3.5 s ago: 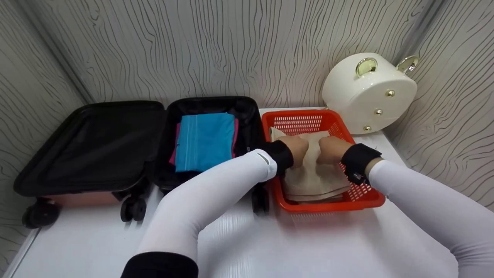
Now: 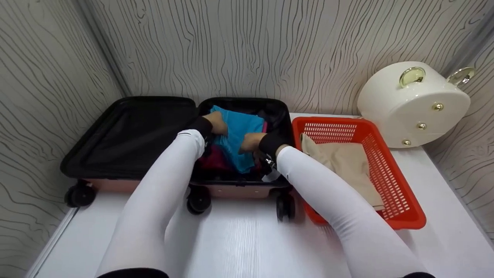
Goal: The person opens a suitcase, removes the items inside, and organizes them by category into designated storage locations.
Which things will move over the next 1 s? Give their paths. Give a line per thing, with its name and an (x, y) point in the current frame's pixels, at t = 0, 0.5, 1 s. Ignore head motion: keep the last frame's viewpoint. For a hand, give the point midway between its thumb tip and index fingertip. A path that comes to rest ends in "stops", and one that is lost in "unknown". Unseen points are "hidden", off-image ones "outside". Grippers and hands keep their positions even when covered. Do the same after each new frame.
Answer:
blue folded cloth: hidden (241, 131) (268, 122)

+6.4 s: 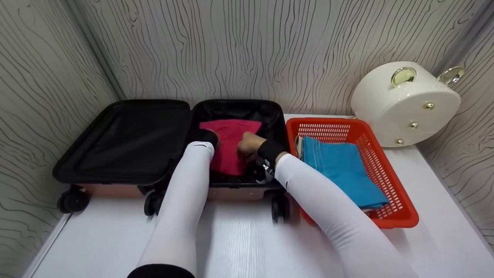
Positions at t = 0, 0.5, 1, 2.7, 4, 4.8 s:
pink folded cloth: hidden (228, 144) (230, 140) (340, 169) (336, 164) (323, 129)

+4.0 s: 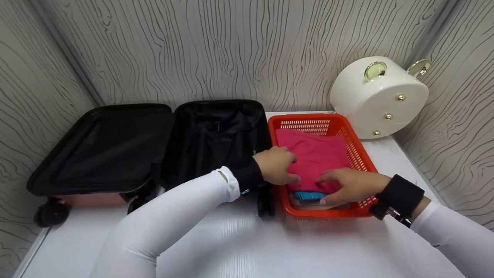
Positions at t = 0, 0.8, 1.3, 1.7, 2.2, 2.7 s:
pink folded cloth: (315, 158) (301, 125) stops
orange plastic basket: (326, 166) (325, 163) (319, 146) (312, 132) (308, 126) (308, 126)
left hand: (299, 182) (257, 190) stops
right hand: (325, 200) (326, 219) (318, 193) (312, 173) (309, 163) unknown

